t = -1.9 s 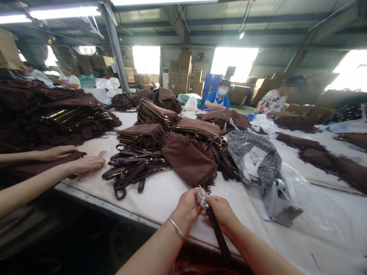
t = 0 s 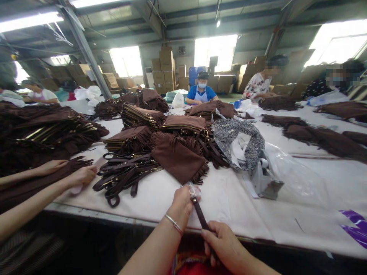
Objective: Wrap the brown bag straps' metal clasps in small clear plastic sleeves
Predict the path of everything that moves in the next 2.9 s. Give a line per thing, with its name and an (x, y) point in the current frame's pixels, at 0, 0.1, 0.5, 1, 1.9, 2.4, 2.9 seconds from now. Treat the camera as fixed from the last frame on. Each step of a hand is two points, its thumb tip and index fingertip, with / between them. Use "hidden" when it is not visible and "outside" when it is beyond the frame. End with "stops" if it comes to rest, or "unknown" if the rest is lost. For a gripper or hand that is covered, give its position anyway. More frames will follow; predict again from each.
clear plastic sleeve: hidden hidden hidden (218, 210) (208, 228) (215, 227) (216, 226)
right hand: (201, 231)/(204, 241) (201, 231)/(203, 242) (226, 218)/(220, 218) (222, 212)/(219, 216) (207, 224)/(209, 231) (216, 209)/(217, 218) (214, 206)/(218, 216)

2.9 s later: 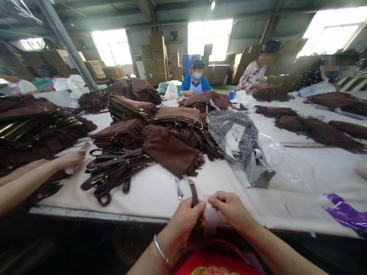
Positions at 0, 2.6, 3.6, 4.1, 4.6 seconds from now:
brown strap with metal clasp: (196, 203) (195, 195) stops
clear plastic sleeve: (211, 218) (214, 214) (217, 224) stops
left hand: (206, 202)/(204, 206) (209, 195)/(202, 199) (203, 195)/(203, 196) (202, 196)/(201, 200) (203, 196)/(202, 200)
right hand: (209, 198)/(213, 208) (254, 200)/(247, 205) (211, 210)/(214, 218) stops

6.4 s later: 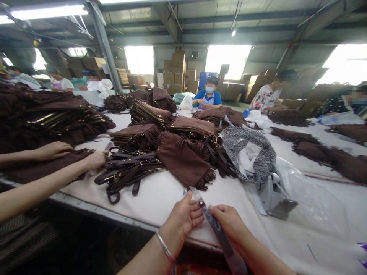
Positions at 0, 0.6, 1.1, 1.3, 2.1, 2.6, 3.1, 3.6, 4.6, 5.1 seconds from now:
brown strap with metal clasp: (213, 224) (216, 221) (214, 222) (214, 222) (214, 223) (216, 227) (214, 227) (215, 228) (209, 230) (207, 234)
clear plastic sleeve: (225, 244) (226, 238) (225, 244) (225, 244) (223, 240) (223, 241) (220, 241) (220, 239) (212, 239) (210, 243)
left hand: (192, 191)/(199, 201) (201, 197)/(201, 199) (199, 197)/(200, 198) (199, 198)/(200, 198) (201, 197)/(200, 198) (203, 202)/(201, 201) (202, 203)/(202, 202) (204, 202)/(202, 206) (196, 195)/(198, 198) unknown
right hand: (209, 205)/(212, 217) (210, 200)/(212, 214) (211, 213)/(214, 225) (213, 215)/(214, 229) (209, 204)/(206, 210) (210, 201)/(210, 211) (206, 199)/(206, 209) (204, 200)/(206, 207) (201, 203)/(199, 210) (202, 217)/(204, 202)

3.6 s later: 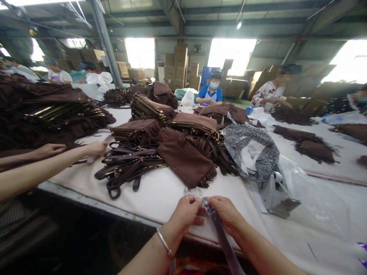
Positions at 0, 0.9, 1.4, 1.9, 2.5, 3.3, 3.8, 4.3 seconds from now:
brown strap with metal clasp: (217, 225) (210, 227) (208, 231) (210, 233) (209, 233) (207, 226) (209, 226) (206, 223)
clear plastic sleeve: (221, 237) (213, 237) (211, 241) (213, 243) (213, 244) (209, 234) (212, 233) (207, 229)
left hand: (205, 200)/(204, 203) (198, 193)/(200, 195) unknown
right hand: (206, 198)/(207, 205) (202, 201)/(200, 207) (203, 214)/(205, 199) (205, 218)/(207, 197) (205, 206)/(205, 218) (201, 192)/(202, 203) (200, 196)/(201, 201) (198, 194)/(199, 198)

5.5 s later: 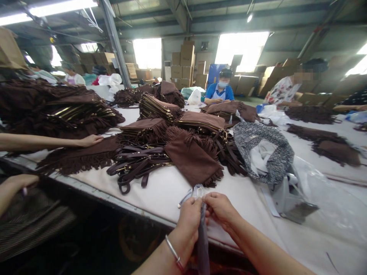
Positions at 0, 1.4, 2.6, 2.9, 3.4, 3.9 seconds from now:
brown strap with metal clasp: (202, 229) (190, 245) (194, 243) (195, 243) (196, 238) (194, 243)
clear plastic sleeve: (202, 235) (189, 257) (194, 252) (195, 251) (195, 248) (195, 251)
left hand: (203, 197)/(205, 201) (200, 216)/(200, 218) (200, 207)/(201, 214) stops
right hand: (204, 199)/(204, 203) (197, 207)/(199, 215) (199, 195)/(198, 207) (194, 195)/(199, 197) (199, 189)/(201, 194) (202, 205)/(194, 204)

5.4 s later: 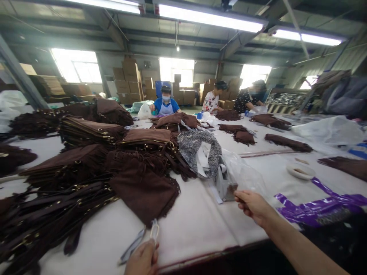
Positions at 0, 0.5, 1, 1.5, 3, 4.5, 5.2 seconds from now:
brown strap with metal clasp: (154, 247) outside outside (152, 266) (153, 269) outside outside
clear plastic sleeve: (154, 239) outside outside (152, 266) (153, 269) outside outside
left hand: (160, 234)/(158, 249) (154, 245)/(156, 254) (153, 246)/(155, 259) (153, 253)/(158, 258) (151, 261)/(156, 242) (149, 254)/(153, 263) (148, 265)/(154, 272)
right hand: (234, 191)/(236, 195) (221, 220)/(225, 223) (152, 244)/(157, 251) (154, 244)/(158, 247) (156, 248)/(157, 255) (158, 258)/(156, 250) (160, 262)/(157, 255)

